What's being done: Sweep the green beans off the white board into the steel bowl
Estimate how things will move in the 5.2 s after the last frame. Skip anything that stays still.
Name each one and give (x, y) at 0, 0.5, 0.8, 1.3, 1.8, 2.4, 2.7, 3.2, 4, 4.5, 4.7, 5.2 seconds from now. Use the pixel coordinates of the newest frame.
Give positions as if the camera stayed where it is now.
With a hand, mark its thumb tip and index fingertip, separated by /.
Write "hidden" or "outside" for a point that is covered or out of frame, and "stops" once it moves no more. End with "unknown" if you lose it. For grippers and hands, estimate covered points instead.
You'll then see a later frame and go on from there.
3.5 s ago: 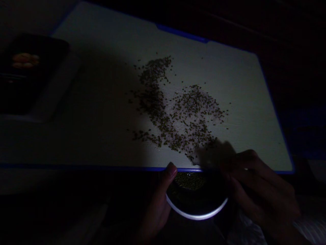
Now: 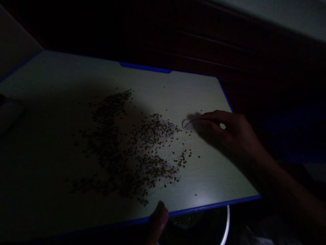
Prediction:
steel bowl: (196, 227) (202, 237) (200, 239) (199, 241) (199, 240) (199, 239) (199, 239) (199, 240) (199, 239) (199, 238) stops
metal spoon: (201, 120) (191, 156) (213, 152) (211, 189) (219, 153) (218, 141) (206, 148) (209, 141) (203, 144) (211, 160) (216, 164) (213, 188)
scattered green beans: (130, 148) (128, 147) (128, 146) (129, 144) (129, 143) stops
left hand: (156, 190)/(164, 180) (164, 207)/(160, 198) (160, 209)/(164, 190) (164, 206)/(156, 189) (163, 204)/(154, 187) (166, 201)/(154, 187) (170, 205)/(155, 186) (172, 206)/(159, 184) (172, 207)/(159, 185) (170, 203)/(159, 184) (172, 205)/(160, 183) (173, 207)/(163, 182)
right hand: (203, 122)/(197, 120) (197, 163)/(188, 161) (221, 157)/(217, 156) (224, 197)/(215, 193) (223, 159)/(218, 153) (225, 148)/(219, 145) (212, 156)/(205, 153) (213, 146)/(208, 143) (207, 153)/(202, 148) (218, 165)/(211, 164) (223, 168)/(215, 168) (225, 192)/(215, 192)

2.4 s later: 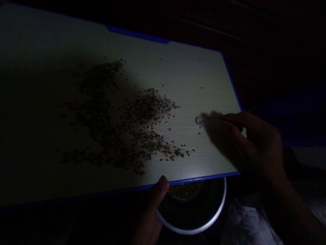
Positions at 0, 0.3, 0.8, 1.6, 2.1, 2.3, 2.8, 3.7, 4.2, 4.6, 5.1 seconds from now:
metal spoon: (216, 119) (204, 124) (208, 119) (200, 121) (208, 137) (213, 140) (208, 162) (212, 144) (212, 145) (212, 146) (209, 153)
left hand: (162, 175)/(151, 165) (166, 178)/(152, 163) (167, 178)/(156, 162) (167, 179)/(156, 162) (166, 176)/(156, 162) (167, 178)/(157, 161) (169, 179)/(159, 160) (165, 176)/(158, 160) (169, 182)/(157, 161) (171, 183)/(158, 162) (166, 177)/(160, 161)
right hand: (224, 125)/(218, 123) (209, 132)/(203, 129) (211, 123)/(207, 120) (205, 129)/(199, 125) (214, 141)/(208, 140) (220, 145)/(212, 144) (219, 165)/(210, 166) (219, 151)/(214, 150) (220, 153)/(216, 153) (219, 153)/(215, 152) (220, 158)/(213, 159)

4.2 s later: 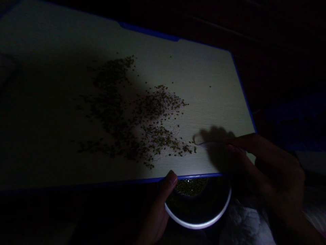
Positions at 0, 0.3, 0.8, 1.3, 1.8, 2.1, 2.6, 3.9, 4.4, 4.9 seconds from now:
metal spoon: (220, 142) (220, 143) (217, 151) (210, 170) (216, 147) (213, 153) (213, 151) (213, 160) (213, 170) (219, 132)
right hand: (228, 150)/(224, 151) (227, 150)/(223, 150) (228, 156)/(221, 156) (225, 173)/(215, 174) (226, 157)/(220, 156) (224, 160)/(216, 160) (223, 158)/(215, 158) (230, 163)/(217, 164) (229, 176)/(219, 178) (229, 142)/(222, 137)

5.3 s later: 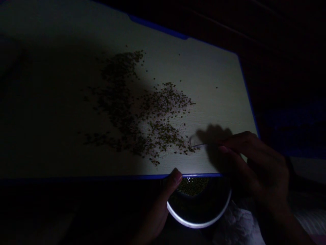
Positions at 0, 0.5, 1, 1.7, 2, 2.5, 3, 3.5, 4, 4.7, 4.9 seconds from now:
metal spoon: (215, 144) (218, 155) (215, 157) (209, 174) (222, 157) (218, 167) (221, 161) (221, 166) (217, 168) (218, 160) (219, 154)
left hand: (175, 170)/(167, 153) (174, 171)/(171, 155) (177, 172)/(168, 153) (179, 172)/(173, 153) (177, 172)/(170, 154) (177, 172)/(176, 159) stops
right hand: (224, 151)/(218, 151) (229, 162)/(225, 163) (223, 164)/(219, 165) (225, 180)/(215, 181) (232, 167)/(228, 168) (230, 175)/(224, 174) (231, 169)/(227, 171) (232, 176)/(225, 175) (228, 175)/(221, 173) (226, 170)/(222, 169) (229, 166)/(224, 160)

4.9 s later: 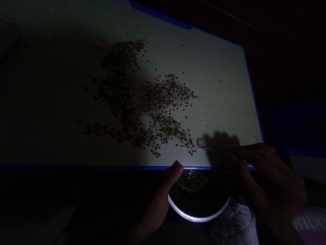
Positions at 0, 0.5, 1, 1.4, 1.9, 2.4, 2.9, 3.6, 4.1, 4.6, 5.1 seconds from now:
steel bowl: (199, 194) (199, 194) (193, 195) stops
metal spoon: (222, 148) (217, 163) (219, 157) (216, 157) (217, 162) (220, 165) (211, 168) (224, 137) (213, 156) (218, 152) (213, 157)
left hand: (178, 164)/(176, 151) (177, 164)/(173, 149) (172, 165)/(163, 147) (173, 166)/(163, 147) (172, 165)/(163, 146) (175, 168)/(168, 149) (175, 164)/(172, 151) (174, 167)/(164, 147) (172, 165)/(167, 148) stops
right hand: (231, 159)/(227, 153) (228, 173)/(221, 168) (230, 168)/(224, 164) (228, 168)/(221, 163) (233, 172)/(226, 166) (234, 174)/(227, 173) (224, 177)/(216, 175) (233, 150)/(229, 141) (225, 168)/(218, 161) (229, 164)/(222, 156) (223, 167)/(215, 162)

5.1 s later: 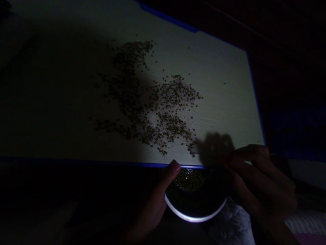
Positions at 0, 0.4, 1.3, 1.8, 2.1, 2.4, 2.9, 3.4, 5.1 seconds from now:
steel bowl: (196, 193) (196, 193) (197, 193) (197, 193) (196, 194) (196, 193) (186, 193) (167, 193) hidden
metal spoon: (216, 156) (217, 160) (215, 166) (212, 169) (215, 158) (216, 154) (201, 157) (191, 171) (195, 84)
scattered green beans: (150, 103) (150, 103) (150, 103) (150, 103) (150, 103) (150, 102) (149, 102) (150, 101) (155, 109)
left hand: (178, 163)/(172, 148) (177, 163)/(176, 154) (175, 163)/(173, 148) (177, 162)/(176, 161) (178, 161)/(174, 149) (178, 162)/(176, 151) (168, 164)/(161, 146) (143, 163)/(146, 143) unknown
right hand: (225, 167)/(219, 160) (230, 172)/(223, 165) (229, 173)/(221, 169) (229, 178)/(222, 178) (228, 168)/(222, 162) (225, 165)/(222, 157) (212, 165)/(205, 160) (208, 182)/(194, 178) (198, 88)/(193, 86)

